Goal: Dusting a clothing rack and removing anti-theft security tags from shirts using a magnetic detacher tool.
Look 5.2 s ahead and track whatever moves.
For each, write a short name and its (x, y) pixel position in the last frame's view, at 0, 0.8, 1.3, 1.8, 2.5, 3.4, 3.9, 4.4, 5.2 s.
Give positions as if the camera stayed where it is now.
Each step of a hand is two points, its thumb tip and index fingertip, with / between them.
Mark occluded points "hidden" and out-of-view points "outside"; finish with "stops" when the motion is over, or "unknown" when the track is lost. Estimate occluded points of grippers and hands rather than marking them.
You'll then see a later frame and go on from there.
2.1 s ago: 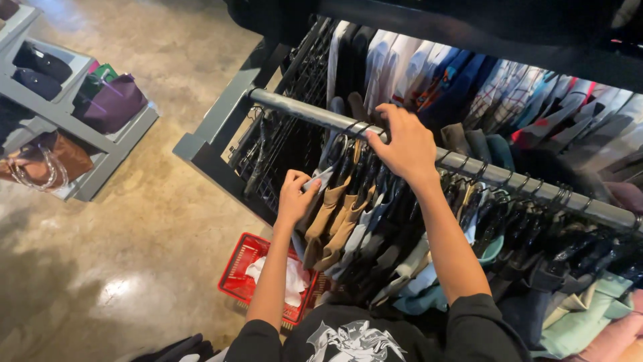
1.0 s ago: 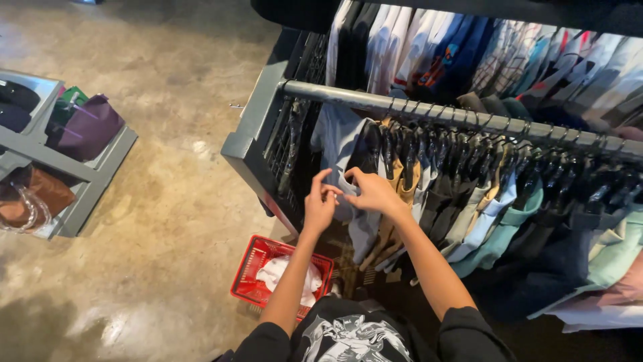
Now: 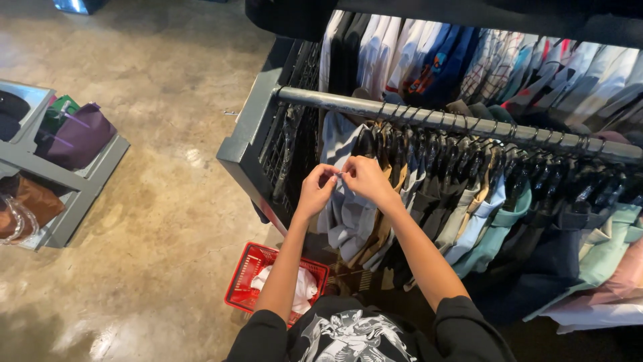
light gray shirt: (349, 196) (353, 202) (355, 205) (360, 207) (366, 191) (380, 176) (351, 219) (307, 268) (215, 291)
black hanger: (364, 144) (364, 144) (364, 144) (364, 144) (364, 144) (359, 161) (337, 181) (347, 171) (347, 171)
left hand: (336, 177)/(336, 173) (338, 175)/(331, 177) (336, 177)/(334, 178) (338, 173)/(337, 177) (344, 175)/(342, 176) (360, 183)/(355, 183) (328, 179)/(340, 182) (304, 255)/(304, 234) (258, 289)/(255, 278)
right hand: (342, 175)/(345, 171) (342, 173)/(340, 170) (343, 175)/(341, 170) (344, 175)/(345, 167) (345, 225)/(342, 218) (366, 256)/(361, 246) (329, 222)/(328, 216) (305, 239)/(305, 236) (276, 265)/(278, 263)

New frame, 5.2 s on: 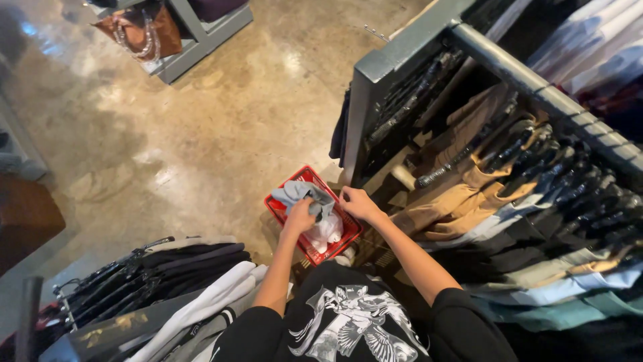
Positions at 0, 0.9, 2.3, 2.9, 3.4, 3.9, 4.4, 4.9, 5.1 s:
light gray shirt: (303, 197) (493, 234) stops
tan shirt: (447, 196) (434, 187) (436, 189) (438, 194) (443, 198) (436, 196) (439, 199) (434, 198) (430, 201)
black hanger: (467, 149) (442, 122) stops
left hand: (312, 212)/(313, 201) (416, 141)/(417, 137) (459, 156)/(458, 152) (459, 155)/(456, 151) (465, 169)/(459, 166) (451, 165)/(450, 159) (459, 169)/(455, 159) (452, 167)/(452, 154) (448, 168)/(451, 148)
right hand: (339, 202)/(341, 200) (454, 195)/(458, 193) (478, 169)/(482, 158) (461, 161)/(464, 161) (462, 168)/(461, 169) (486, 155)/(488, 156) (472, 166)/(475, 158) (472, 169)/(479, 165) (470, 177)/(479, 172)

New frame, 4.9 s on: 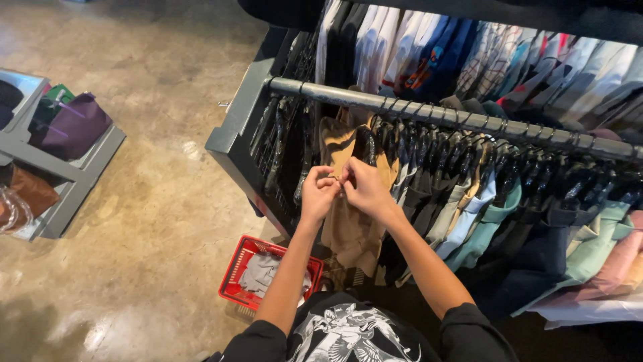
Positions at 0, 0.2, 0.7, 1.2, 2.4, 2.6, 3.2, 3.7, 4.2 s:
tan shirt: (350, 211) (348, 214) (348, 203) (353, 211) (309, 243) (297, 263) (250, 270) (304, 283) (304, 283)
black hanger: (365, 144) (365, 144) (365, 144) (378, 156) (354, 176) (354, 176) (354, 176) (354, 176) (362, 161)
left hand: (339, 183)/(333, 173) (336, 186)/(330, 168) (348, 218)/(349, 220) (383, 191)/(373, 194) (308, 238)/(296, 228) (290, 263)/(278, 241) (259, 278)/(243, 263) (311, 233)/(304, 216) (362, 199)/(352, 177)
right hand: (345, 180)/(347, 175) (347, 187)/(349, 181) (367, 233)/(363, 211) (366, 242)/(362, 235) (309, 236)/(309, 230) (281, 251)/(281, 242) (259, 266)/(255, 257) (310, 237)/(300, 225) (381, 201)/(378, 189)

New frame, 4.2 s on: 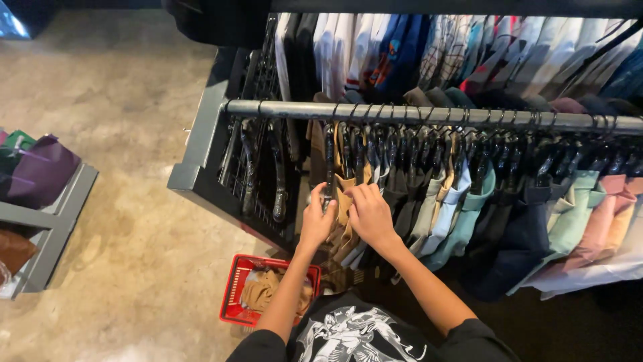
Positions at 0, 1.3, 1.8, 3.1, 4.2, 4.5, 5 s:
tan shirt: (343, 206) (338, 210) (337, 205) (327, 197) (287, 195) stops
black hanger: (330, 166) (276, 171) stops
black hanger: (348, 153) (348, 153) (348, 153) (338, 146) (277, 153) stops
left hand: (336, 203)/(323, 183) (330, 173)/(329, 168) (334, 164)/(333, 160) (326, 198)/(316, 177) (260, 205)/(251, 191) (301, 194)/(298, 187) (300, 191)/(296, 190)
right hand: (353, 203)/(348, 192) (337, 168)/(337, 161) (342, 163)/(341, 156) (347, 177)/(333, 152) (300, 198)/(299, 190) (304, 196)/(303, 190) (304, 186)/(309, 178)

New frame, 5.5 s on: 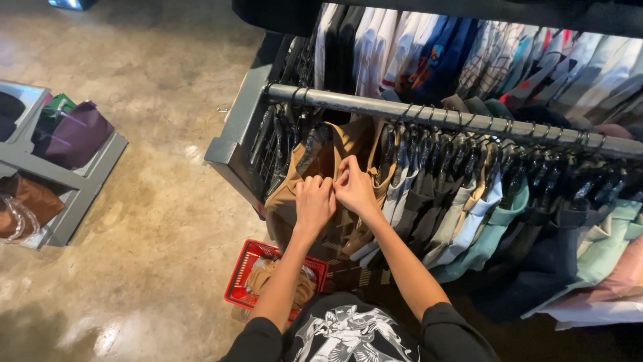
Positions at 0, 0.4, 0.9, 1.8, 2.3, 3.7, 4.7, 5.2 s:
tan shirt: (311, 186) (316, 184) (321, 187) (322, 201) (316, 213) (248, 272) (283, 269) (283, 269)
tan shirt: (374, 196) (374, 196) (374, 196) (374, 196) (374, 196) (374, 196) (387, 207) (391, 202)
black hanger: (314, 144) (314, 144) (314, 144) (320, 152) (325, 169) (309, 159) stops
left hand: (333, 189)/(330, 186) (327, 187)/(326, 184) (334, 201)/(332, 197) (311, 218)/(308, 215) (313, 231)/(310, 226) (239, 272)/(236, 272) (373, 179)/(372, 176) (357, 188)/(359, 185)
right hand: (336, 181)/(342, 169) (336, 184)/(343, 178) (344, 178)/(344, 169) (322, 175)/(325, 177) (330, 175)/(329, 177) (265, 262)/(262, 257) (373, 181)/(372, 172) (364, 172)/(363, 168)

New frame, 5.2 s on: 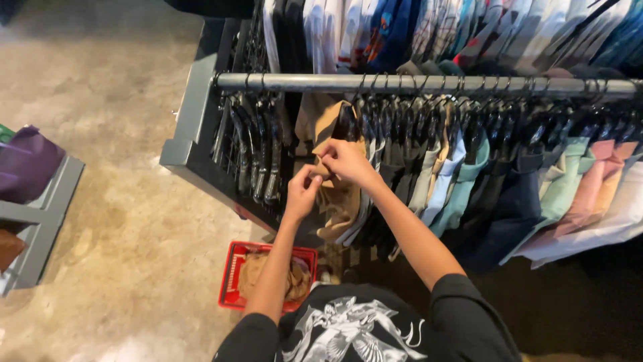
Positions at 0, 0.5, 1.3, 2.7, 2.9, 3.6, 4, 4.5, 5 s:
tan shirt: (337, 191) (335, 194) (336, 186) (333, 193) (329, 194) (331, 183) (320, 195) (328, 194) (327, 203)
black hanger: (348, 123) (348, 123) (348, 123) (348, 123) (348, 123) (348, 123) (348, 123) (341, 140) (333, 152)
left hand: (319, 179)/(321, 176) (323, 186)/(322, 182) (324, 165)/(318, 161) (324, 166)/(321, 171) (323, 166)/(319, 169) (315, 178)/(324, 177) (309, 190)/(313, 194) (347, 166)/(341, 167) (338, 164)/(330, 162)
right hand: (323, 163)/(322, 158) (326, 160)/(332, 152) (328, 163)/(329, 154) (326, 162)/(338, 154) (326, 158)/(340, 151) (320, 186)/(325, 181) (332, 189)/(335, 180) (340, 212)/(339, 201) (330, 225)/(329, 220)

